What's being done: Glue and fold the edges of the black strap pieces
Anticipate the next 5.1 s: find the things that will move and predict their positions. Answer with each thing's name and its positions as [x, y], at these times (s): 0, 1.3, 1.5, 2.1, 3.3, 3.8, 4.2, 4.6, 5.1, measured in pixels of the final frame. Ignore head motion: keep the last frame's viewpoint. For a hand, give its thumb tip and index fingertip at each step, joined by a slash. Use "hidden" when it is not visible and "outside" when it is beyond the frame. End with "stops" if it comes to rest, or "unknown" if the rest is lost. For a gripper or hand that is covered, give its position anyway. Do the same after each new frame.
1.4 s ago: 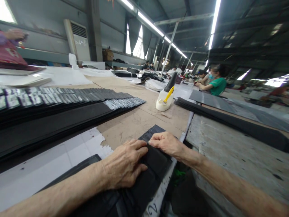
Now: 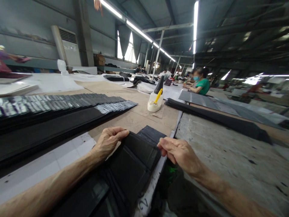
black strap piece: [131, 163] [129, 165] [128, 165] [128, 166] [124, 170] stops
black strap piece: [145, 138] [145, 138] [145, 138] [144, 147] [143, 156] [146, 157] stops
left hand: [131, 131]/[131, 137] [129, 143]/[129, 145] [128, 144]/[128, 146] [119, 149]/[117, 151] [140, 151]/[147, 147] [146, 151]/[150, 151] [145, 149]/[155, 154] [141, 150]/[154, 158] [142, 150]/[154, 158]
right hand: [160, 138]/[161, 152] [155, 152]/[158, 161] [153, 154]/[158, 162] [148, 152]/[153, 145] [151, 161]/[150, 158] [154, 169]/[152, 157] [156, 169]/[152, 157] [158, 168]/[153, 159] [162, 165]/[153, 157]

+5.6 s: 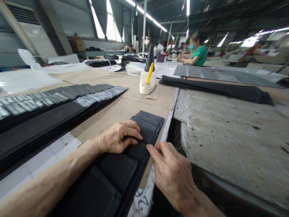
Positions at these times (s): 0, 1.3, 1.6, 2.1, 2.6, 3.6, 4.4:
black strap piece: [135, 151] [130, 148] [131, 147] [131, 148] [127, 145] [125, 144] [135, 154]
left hand: [138, 139]/[144, 140] [128, 134]/[134, 139] [128, 134]/[133, 140] [130, 134]/[128, 140] [126, 131]/[130, 135] [118, 131]/[126, 135] [127, 154]/[132, 153]
right hand: [158, 154]/[147, 146] [145, 148]/[135, 141] [147, 150]/[139, 139] [153, 148]/[147, 148] [139, 141]/[131, 135] [138, 140]/[128, 134] [141, 140]/[133, 138]

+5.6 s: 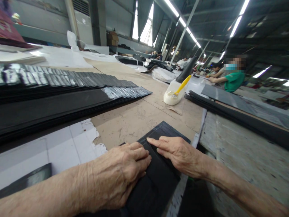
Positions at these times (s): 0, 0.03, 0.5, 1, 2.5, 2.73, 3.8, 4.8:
black strap piece: [154, 175] [153, 175] [154, 176] [154, 176] [133, 179] [133, 180] [133, 180] [127, 186]
black strap piece: hidden hidden hidden hidden hidden hidden [158, 158] [153, 163]
left hand: [144, 174]/[149, 179] [144, 174]/[148, 179] [143, 175]/[148, 178] [145, 173]/[151, 175] [151, 140]/[151, 144] [147, 136]/[143, 143] [147, 161]/[154, 157] [150, 163]/[157, 154]
right hand: [157, 148]/[145, 142] [157, 148]/[145, 142] [160, 148]/[144, 141] [163, 151]/[148, 144] [166, 160]/[170, 171] [156, 149]/[160, 166] [183, 158]/[180, 157] [162, 161]/[162, 150]

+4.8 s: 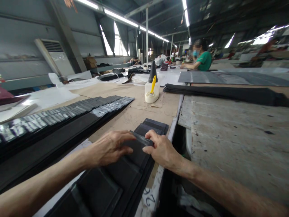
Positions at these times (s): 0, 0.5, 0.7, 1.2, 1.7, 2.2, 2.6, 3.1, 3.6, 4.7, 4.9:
black strap piece: [138, 151] [141, 155] [141, 156] [141, 156] [141, 157] [141, 157] [140, 155] [139, 154] [137, 151] [133, 151] [133, 150]
left hand: [132, 150]/[138, 143] [145, 144]/[148, 140] [146, 144]/[147, 141] [146, 144]/[152, 144] [144, 143]/[153, 147] [143, 143]/[153, 148] [140, 141]/[148, 143] [138, 141]/[147, 146] [136, 139]/[143, 140] [130, 137]/[139, 138] [128, 137]/[138, 139]
right hand: [146, 147]/[145, 140] [162, 156]/[157, 150] [164, 159]/[153, 148] [162, 161]/[154, 148] [164, 161]/[154, 149] [163, 154]/[153, 147] [161, 153]/[152, 148] [154, 150]/[148, 152] [149, 151]/[146, 150] [144, 148]/[140, 148] [144, 148]/[137, 142]

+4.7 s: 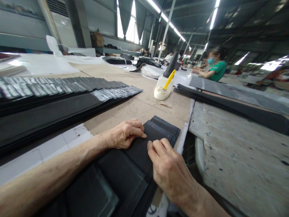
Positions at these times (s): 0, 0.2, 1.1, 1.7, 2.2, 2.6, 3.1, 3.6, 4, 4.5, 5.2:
black strap piece: [139, 152] [139, 151] [145, 153] [147, 154] [138, 148] [149, 163] [155, 170] [155, 169] [155, 169] [155, 171] [150, 179]
left hand: [138, 134]/[148, 139] [135, 133]/[146, 138] [136, 135]/[144, 141] [135, 136]/[143, 142] [134, 123]/[141, 126] [149, 171]/[150, 161] [148, 176]/[149, 170] stops
right hand: [153, 153]/[146, 150] [154, 152]/[145, 142] [170, 150]/[161, 147] [169, 151]/[162, 152] [149, 144]/[144, 142] [161, 158]/[153, 158] [153, 147]/[145, 144] [155, 151]/[143, 143] [155, 150]/[146, 148] [153, 144]/[142, 140] [163, 157]/[151, 153]

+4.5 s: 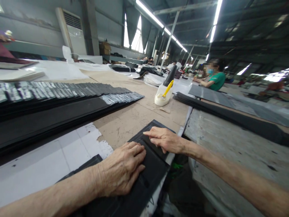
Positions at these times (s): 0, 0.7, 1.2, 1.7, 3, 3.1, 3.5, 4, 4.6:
black strap piece: [151, 166] [147, 171] [132, 166] [124, 154] [113, 177] stops
black strap piece: [155, 135] [155, 135] [155, 135] [155, 135] [143, 159] [145, 158] [145, 158] [145, 159] [141, 156]
left hand: [144, 166]/[146, 164] [145, 166]/[146, 163] [133, 160]/[142, 151] [149, 142]/[148, 142] [159, 148]/[161, 147] [158, 147]/[161, 147] [156, 146]/[164, 149] [152, 143]/[162, 152] [149, 138]/[156, 144]
right hand: [151, 142]/[142, 139] [158, 153]/[148, 149] [143, 149]/[140, 145] [136, 158]/[136, 154] [161, 165]/[154, 153] [169, 164]/[161, 152] [169, 163]/[161, 151] [174, 160]/[166, 153] [168, 159]/[160, 152]

